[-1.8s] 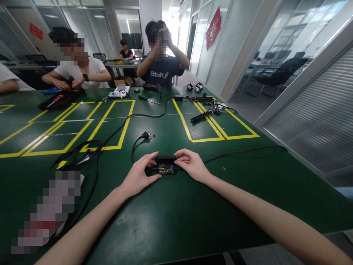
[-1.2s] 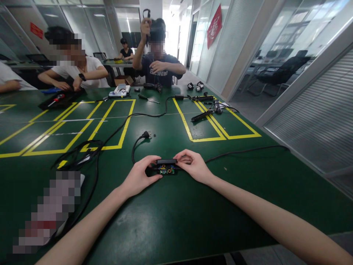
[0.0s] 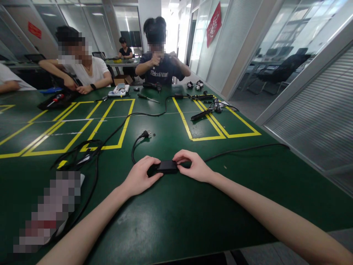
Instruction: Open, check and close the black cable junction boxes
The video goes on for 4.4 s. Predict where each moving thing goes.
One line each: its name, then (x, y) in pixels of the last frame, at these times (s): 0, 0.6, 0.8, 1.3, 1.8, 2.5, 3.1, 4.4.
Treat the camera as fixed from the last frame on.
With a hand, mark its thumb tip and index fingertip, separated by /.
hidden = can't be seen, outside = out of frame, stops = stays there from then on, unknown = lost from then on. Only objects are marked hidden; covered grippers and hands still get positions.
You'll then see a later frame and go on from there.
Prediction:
junction box circuit board with black power cable: (167, 169) (167, 169) (167, 170) (169, 172) (170, 173) (171, 173) (168, 172) (190, 143)
black plastic junction box lid: (167, 166) (167, 167) (167, 168) (169, 170) (170, 171) (171, 172) (168, 170) (190, 141)
black plastic junction box base: (168, 172) (167, 172) (167, 173) (169, 175) (170, 176) (171, 176) (168, 176) (189, 146)
left hand: (160, 172)/(161, 166) (162, 172)/(163, 167) (163, 172)/(162, 169) (167, 176)/(163, 175) (169, 179)/(165, 172) (170, 177)/(169, 170) (169, 179)/(165, 171) (161, 169)/(164, 156)
right hand: (178, 167)/(173, 163) (177, 170)/(167, 164) (175, 171)/(168, 165) (171, 176)/(170, 169) (171, 178)/(171, 170) (172, 178)/(169, 169) (172, 179)/(165, 166) (189, 148)/(185, 134)

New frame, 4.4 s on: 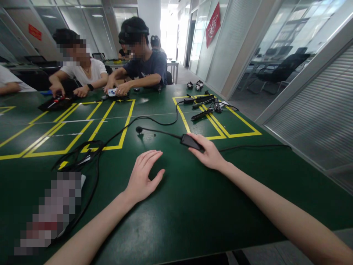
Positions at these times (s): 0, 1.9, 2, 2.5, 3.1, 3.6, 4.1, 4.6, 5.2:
junction box circuit board with black power cable: (191, 143) (236, 132) (235, 133) (242, 130) (216, 137) (172, 186) (168, 172) (168, 168) (168, 165)
black plastic junction box lid: (191, 141) (238, 128) (238, 128) hidden hidden hidden (170, 155) (167, 154) (167, 154)
black plastic junction box base: (190, 146) hidden hidden hidden hidden (171, 175) stops
left hand: (162, 169)/(165, 157) (164, 176)/(167, 177) (164, 176)/(166, 177) (164, 177)/(167, 177) (164, 176)/(167, 177) (173, 191)/(168, 184) (166, 175)/(163, 171) (164, 170)/(163, 166) (163, 167)/(164, 165)
right hand: (190, 148)/(185, 135) (242, 129)/(241, 127) (242, 129)/(243, 125) (235, 129)/(244, 123) (213, 140)/(213, 137) (175, 189)/(170, 185) (175, 178)/(170, 158) (174, 174)/(169, 164) (174, 170)/(169, 162)

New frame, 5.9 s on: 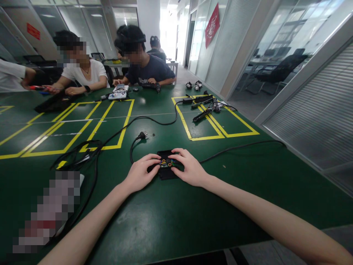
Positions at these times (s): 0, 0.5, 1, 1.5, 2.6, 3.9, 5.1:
junction box circuit board with black power cable: (167, 163) (167, 162) (168, 160) (167, 160) (169, 173) (169, 166) (168, 164)
left hand: (158, 165)/(162, 164) (157, 163)/(159, 163) (154, 163)/(155, 165) (153, 162)/(154, 165) (155, 171)/(153, 176) (157, 167)/(160, 167) (159, 170)/(161, 157)
right hand: (173, 168)/(167, 159) (181, 163)/(181, 163) (182, 159)/(182, 159) (181, 159)/(181, 161) (183, 169)/(186, 171) (179, 168)/(177, 165) (176, 161)/(170, 156)

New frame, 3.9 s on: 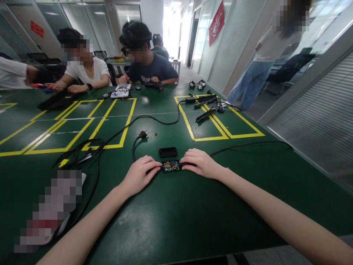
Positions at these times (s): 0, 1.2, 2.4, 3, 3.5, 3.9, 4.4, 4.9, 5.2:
black plastic junction box lid: (168, 152) (169, 154) (171, 156) (170, 159) (171, 164) (172, 168) stops
left hand: (159, 167)/(162, 167) (161, 170)/(163, 157) (160, 172)/(164, 153) (160, 172)/(165, 155) (161, 172)/(164, 165) (163, 176)/(167, 166) (166, 179)/(170, 168) (167, 175)/(169, 167) (168, 175)/(169, 167)
right hand: (181, 168)/(180, 165) (179, 162)/(173, 156) (178, 160)/(175, 152) (179, 160)/(176, 157) (180, 169)/(176, 165) (179, 175)/(172, 167) (178, 174)/(169, 167) (176, 174)/(170, 167) (174, 174)/(170, 168)

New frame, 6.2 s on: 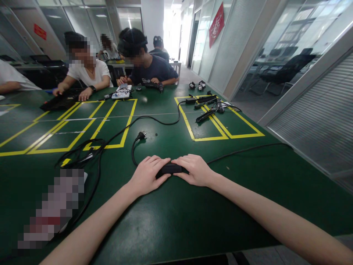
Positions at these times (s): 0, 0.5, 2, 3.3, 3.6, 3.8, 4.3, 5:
junction box circuit board with black power cable: (171, 169) (172, 168) (244, 123) (240, 133) (240, 133) (242, 131) (241, 132) (170, 187)
black plastic junction box lid: (171, 167) (172, 167) (243, 121) (167, 156) stops
black plastic junction box base: (171, 172) (172, 171) (243, 126) hidden hidden hidden hidden (174, 196)
left hand: (169, 172)/(171, 163) (168, 172)/(170, 163) (164, 173)/(168, 171) (164, 174)/(168, 171) (164, 174)/(168, 171) (164, 174)/(168, 171) (164, 174)/(169, 172) (172, 190)/(169, 180)
right hand: (173, 174)/(171, 165) (173, 174)/(171, 165) (240, 125)/(244, 123) (248, 127)/(244, 131) (241, 129)/(248, 124) (239, 131)/(249, 121) (232, 135)/(237, 131) (174, 192)/(166, 183)

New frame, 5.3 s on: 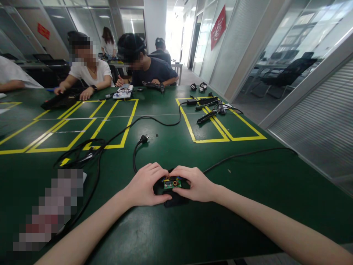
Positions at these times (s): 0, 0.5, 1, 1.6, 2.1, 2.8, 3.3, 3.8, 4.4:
junction box circuit board with black power cable: (172, 183) (171, 181) (171, 173) (171, 166) (171, 166) (171, 166) (170, 162) (172, 176) (173, 176)
left hand: (173, 197)/(169, 179) (167, 187)/(171, 175) (160, 174)/(161, 175) (161, 167)/(161, 168) (161, 167)/(162, 168) (161, 167)/(162, 168) (159, 164)/(160, 165) (158, 175)/(159, 177) (159, 177)/(160, 179)
right hand: (175, 190)/(169, 181) (174, 187)/(167, 175) (175, 178)/(172, 169) (179, 168)/(176, 161) (181, 175)/(178, 163) (181, 174)/(175, 158) (188, 163)/(187, 165) (188, 173)/(190, 175) (188, 173)/(187, 174)

